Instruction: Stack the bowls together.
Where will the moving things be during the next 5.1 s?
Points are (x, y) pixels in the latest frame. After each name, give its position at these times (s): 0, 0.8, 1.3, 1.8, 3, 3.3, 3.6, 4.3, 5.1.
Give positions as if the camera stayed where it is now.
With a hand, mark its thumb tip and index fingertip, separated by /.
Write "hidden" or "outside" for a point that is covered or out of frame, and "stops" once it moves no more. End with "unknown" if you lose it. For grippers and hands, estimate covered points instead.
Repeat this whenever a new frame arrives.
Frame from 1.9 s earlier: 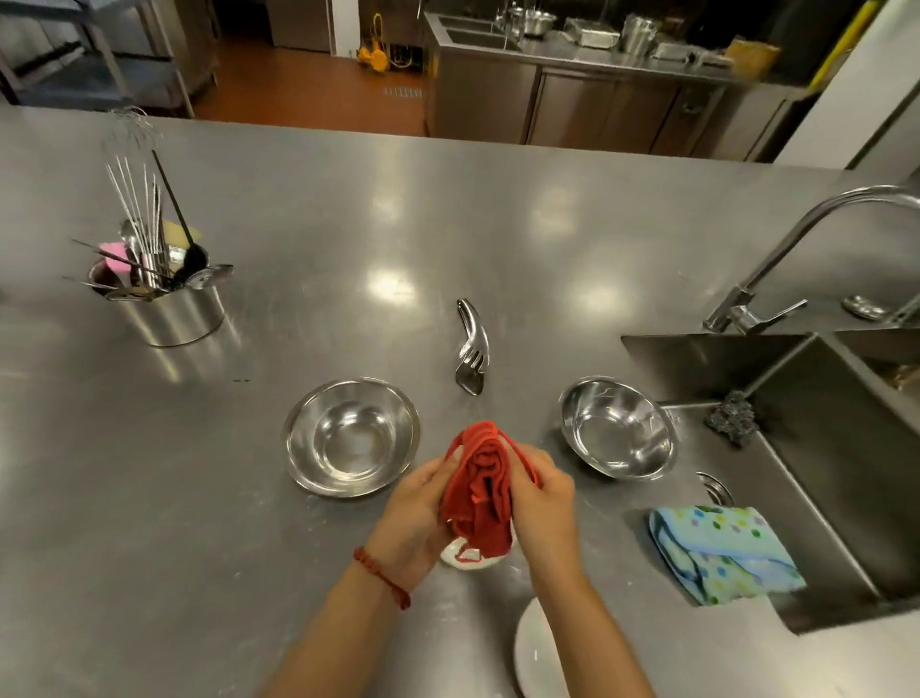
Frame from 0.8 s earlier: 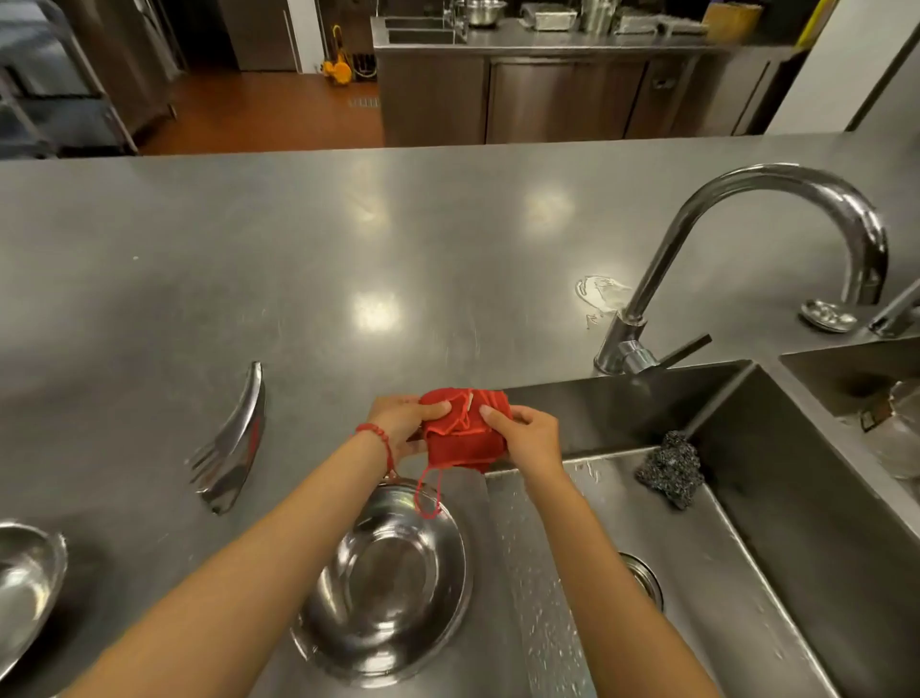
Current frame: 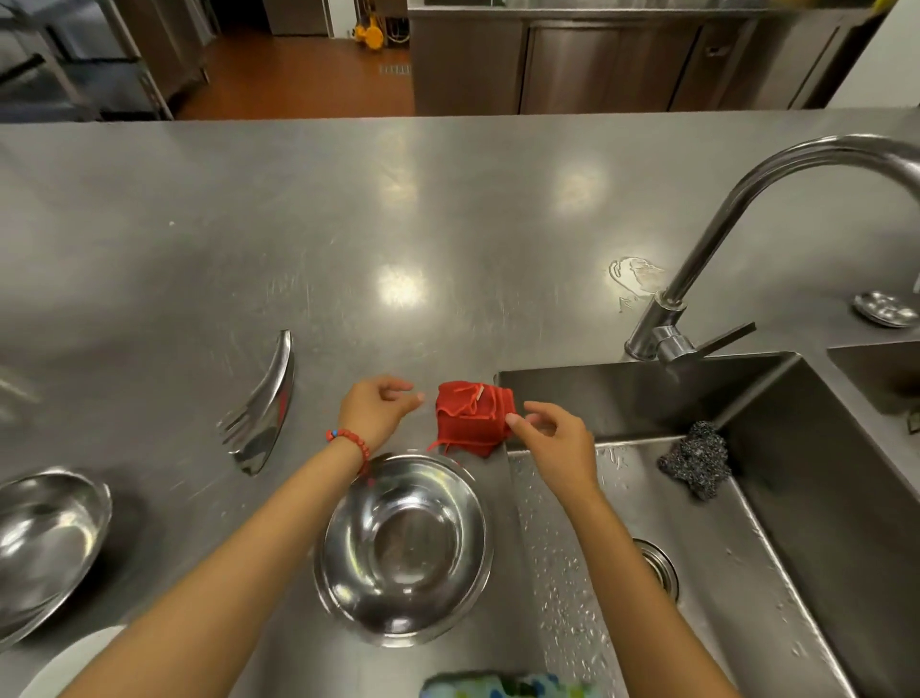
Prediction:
stainless steel bowl: (404, 547) (404, 547) (399, 548) (356, 534) outside stops
white ceramic bowl: (69, 666) (69, 666) (69, 666) (69, 666) (69, 666) (69, 666) (69, 666) (23, 682) outside
left hand: (421, 397)/(411, 390) (321, 557)/(306, 527) (333, 569)/(337, 574) (279, 575)/(287, 571) outside outside outside outside outside
right hand: (507, 414)/(519, 402) (481, 568)/(506, 549) (477, 575)/(478, 583) (440, 550)/(439, 586) (92, 562)/(105, 573) (102, 564)/(117, 545) (157, 597)/(182, 582) (107, 638)/(56, 665) (68, 526)/(32, 561)

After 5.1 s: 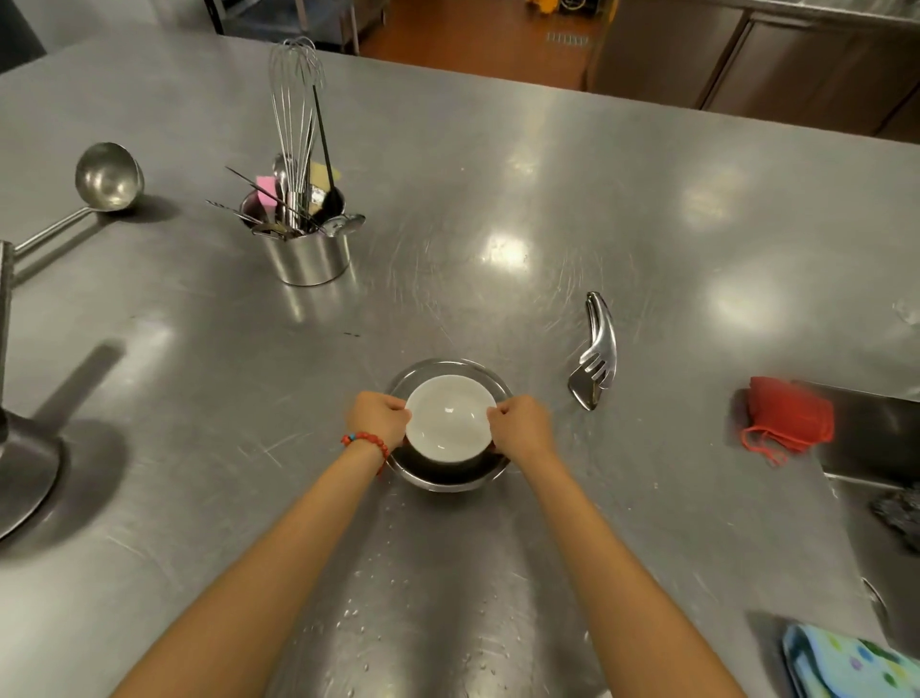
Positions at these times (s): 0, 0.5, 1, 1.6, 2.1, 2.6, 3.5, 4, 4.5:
white ceramic bowl: outside outside outside (610, 691) (477, 440) (455, 401) (452, 410) (453, 409) (460, 396)
left hand: (405, 412)/(408, 407) (447, 445)/(451, 430) (575, 690)/(572, 660) (565, 676)/(571, 661) (434, 433)/(435, 431) (416, 390)/(412, 390) (406, 400)/(403, 397) (384, 421)/(380, 406) (386, 405)/(389, 389)
right hand: (496, 411)/(500, 430) (552, 451)/(545, 442) outside outside (531, 436)/(521, 433) (498, 391)/(486, 404) (498, 395)/(493, 402) (511, 427)/(505, 444) (521, 416)/(513, 433)

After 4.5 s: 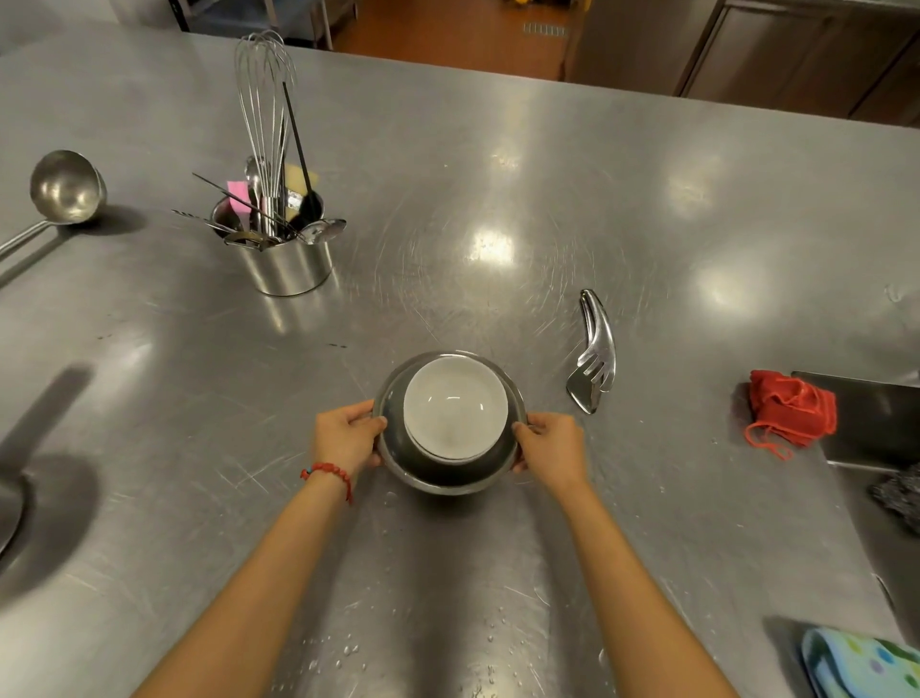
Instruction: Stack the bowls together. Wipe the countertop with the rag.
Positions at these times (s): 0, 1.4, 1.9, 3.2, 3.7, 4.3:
stainless steel bowl: (450, 426) (476, 340) stops
white ceramic bowl: (456, 407) (481, 318) stops
blue polka-dot rag: (862, 666) (862, 666) (862, 666) (856, 680) (827, 681) outside
left hand: (378, 421)/(380, 403) (455, 378)/(450, 362) (767, 619)/(743, 585) outside/(777, 636) outside/(722, 693) outside
right hand: (521, 426)/(514, 445) (572, 395)/(573, 385) outside outside/(855, 664) (807, 689)/(823, 627) outside

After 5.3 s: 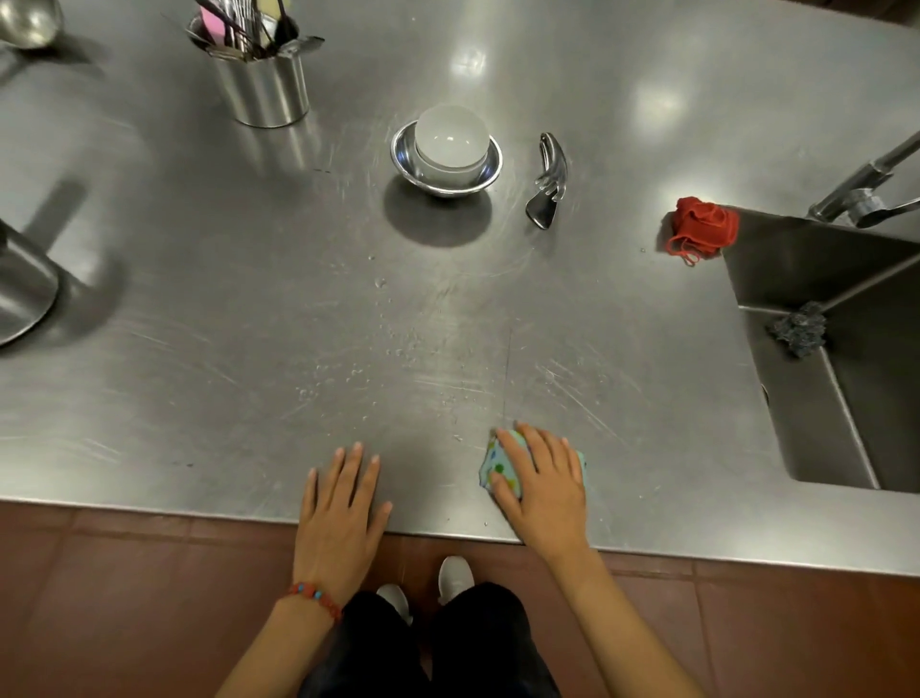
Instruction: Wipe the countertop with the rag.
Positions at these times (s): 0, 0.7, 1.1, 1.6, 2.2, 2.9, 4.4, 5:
blue polka-dot rag: (529, 465) (496, 475) (464, 349) (417, 442) (347, 415) (296, 392) (398, 399) (464, 459)
left hand: (386, 483)/(372, 488) (387, 484)/(367, 489) (361, 478)/(334, 482) (335, 478)/(312, 491) (267, 491)/(247, 480) (193, 470)/(192, 458) (295, 359)/(285, 379) (382, 432)/(380, 415)
right hand: (497, 468)/(503, 431) (457, 492)/(456, 449) (430, 361)/(432, 330) (383, 471)/(370, 437) (301, 439)/(301, 400) (239, 412)/(244, 371) (357, 414)/(353, 367) (428, 460)/(438, 424)

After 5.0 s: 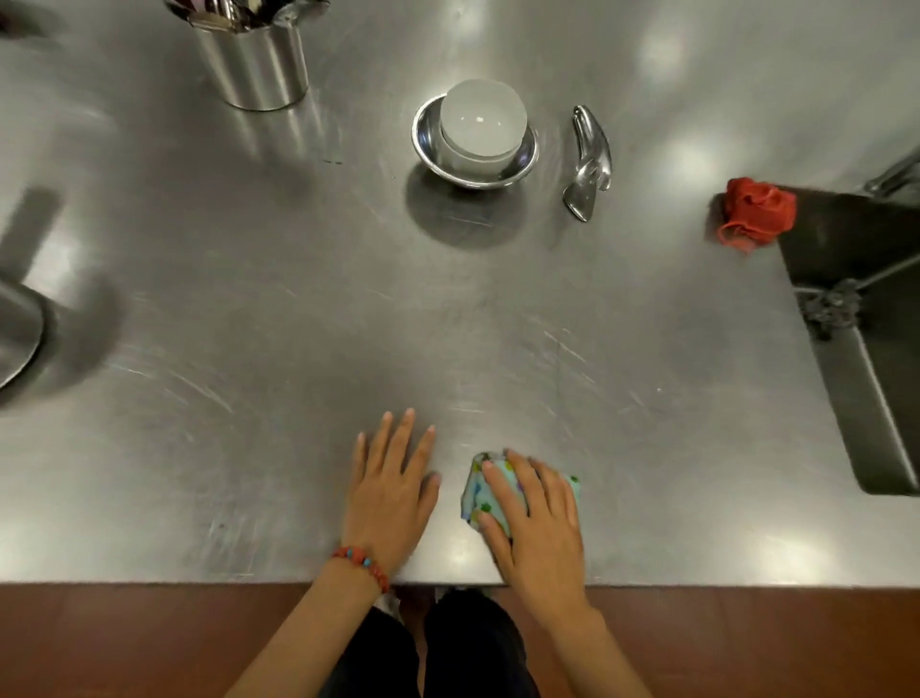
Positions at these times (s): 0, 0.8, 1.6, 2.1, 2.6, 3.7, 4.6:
blue polka-dot rag: (517, 492) (653, 436) (639, 282) (697, 336) (726, 501) (719, 285) (721, 381)
left hand: (433, 476)/(424, 450) (546, 471)/(537, 426) (593, 425)/(554, 422) (598, 424)/(556, 425) (635, 477)/(636, 433) (704, 382)/(654, 389) (676, 423)/(655, 390)
right hand: (486, 504)/(491, 459) (635, 442)/(635, 409) (619, 274)/(625, 250) (685, 335)/(688, 309) (714, 498)/(711, 464) (709, 281)/(702, 258) (705, 385)/(711, 351)

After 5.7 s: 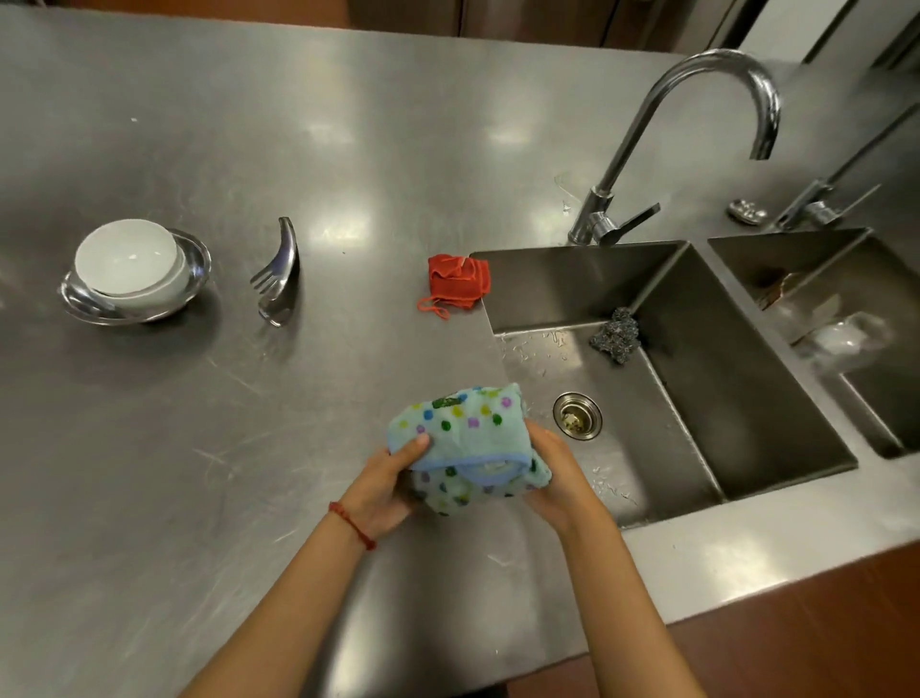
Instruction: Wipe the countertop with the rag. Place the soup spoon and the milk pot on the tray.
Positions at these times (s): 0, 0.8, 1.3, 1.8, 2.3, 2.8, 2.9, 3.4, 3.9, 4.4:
blue polka-dot rag: (467, 446) (477, 392) (482, 385) (482, 385) hidden hidden hidden hidden hidden hidden
left hand: (440, 439)/(450, 425) (455, 374)/(439, 378) (336, 444)/(322, 436) outside outside outside outside outside outside outside
right hand: (503, 419)/(478, 422) (501, 371)/(514, 381) (399, 439)/(412, 405) outside outside outside outside outside outside outside

